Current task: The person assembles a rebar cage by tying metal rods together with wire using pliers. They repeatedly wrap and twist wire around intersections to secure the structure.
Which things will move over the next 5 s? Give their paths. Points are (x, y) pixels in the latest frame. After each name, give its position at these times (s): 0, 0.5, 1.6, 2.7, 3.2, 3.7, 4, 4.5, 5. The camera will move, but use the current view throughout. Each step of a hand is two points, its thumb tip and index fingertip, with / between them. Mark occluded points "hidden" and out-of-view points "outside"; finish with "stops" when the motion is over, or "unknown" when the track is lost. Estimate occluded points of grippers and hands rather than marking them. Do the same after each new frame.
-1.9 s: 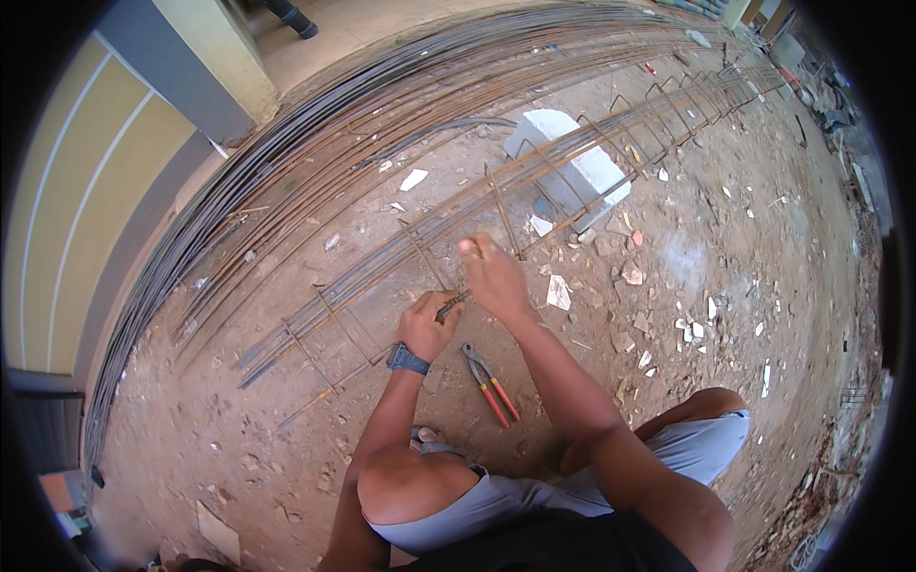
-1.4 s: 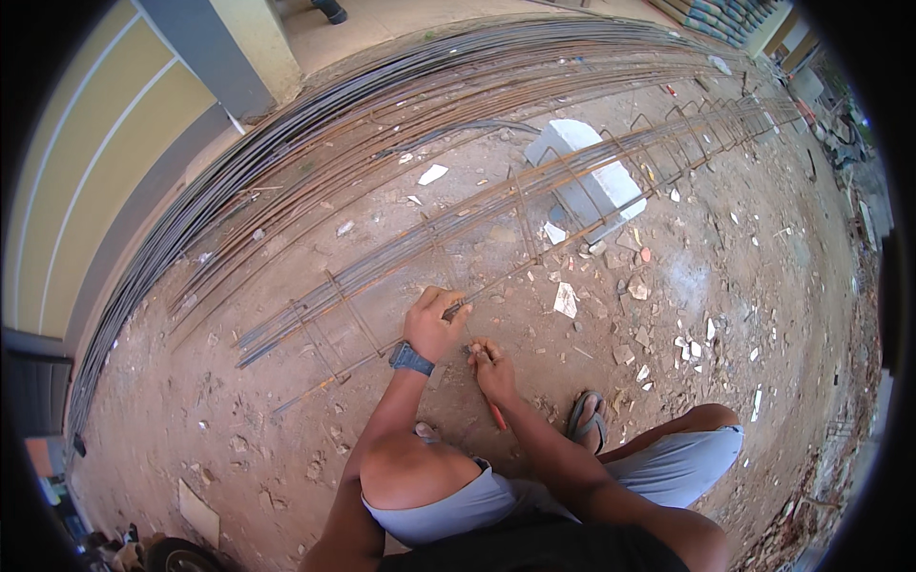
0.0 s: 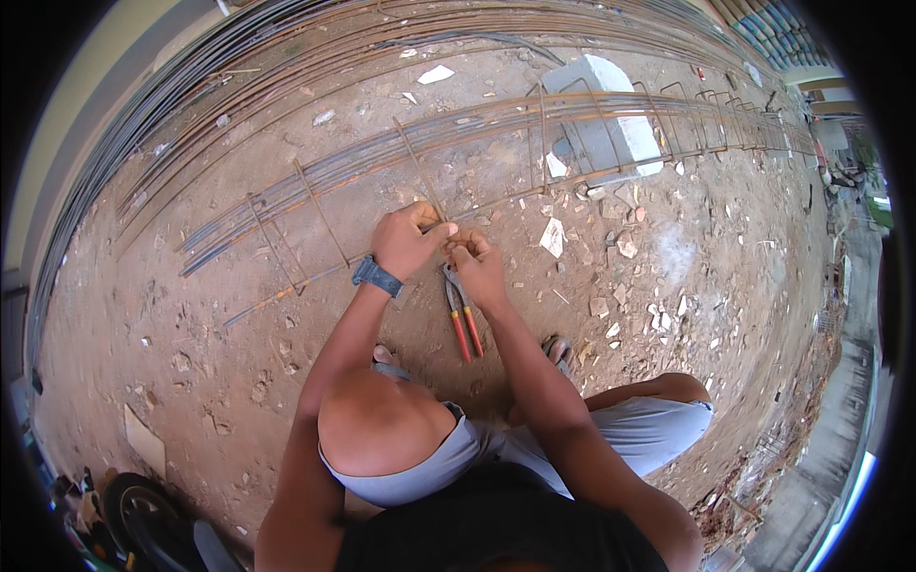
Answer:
short piece of tie wire: (452, 239) (451, 237) (432, 205) (451, 226) (446, 217) (440, 211) (441, 219) stops
left hand: (452, 227)/(435, 225) (450, 226)/(433, 223) (452, 226)/(443, 219) (450, 232)/(442, 228) (440, 223)/(440, 223) (440, 220)/(439, 217) (436, 218)/(436, 220) stops
right hand: (454, 244)/(448, 240) (451, 244)/(446, 239) (431, 185)/(437, 182) (453, 222)/(451, 221) (447, 207)/(445, 204) (451, 213)/(461, 203) (447, 227)/(453, 219) (450, 249)/(452, 231) (448, 246)/(452, 241)

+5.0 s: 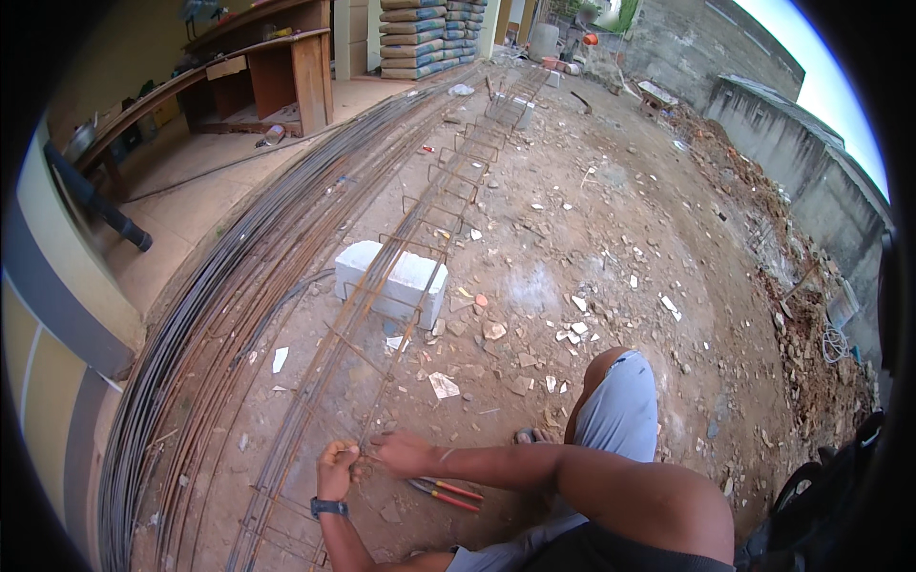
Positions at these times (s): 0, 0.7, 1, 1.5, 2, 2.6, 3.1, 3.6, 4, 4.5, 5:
pliers with red and yellow handles: (438, 489) (438, 489) (438, 489) (438, 489) (430, 487) (422, 485) (444, 488) (421, 463) (420, 461) (420, 453) (415, 470)
right hand: (381, 460)/(381, 455) (374, 453)/(377, 450) (370, 450)/(372, 456) (371, 453)/(376, 459) (370, 466)/(375, 451) (423, 500)/(421, 474) (423, 489)/(435, 492) (418, 470)/(430, 474) (420, 473)/(427, 462) (431, 472)/(444, 458) (427, 488)/(435, 473)

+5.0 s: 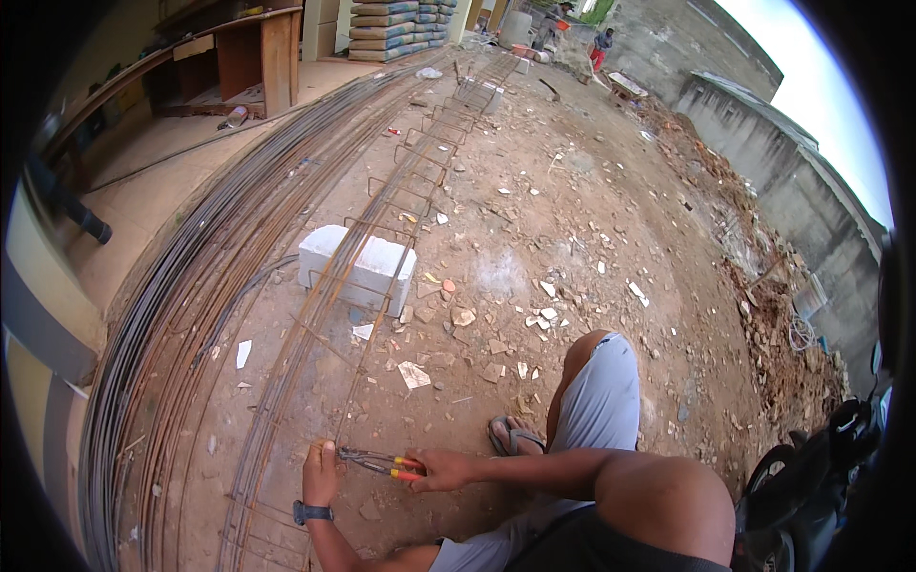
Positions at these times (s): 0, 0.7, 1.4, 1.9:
right hand: (406, 485)/(412, 468) (413, 460)/(407, 446) (416, 469)/(422, 456) (420, 487)/(412, 468)

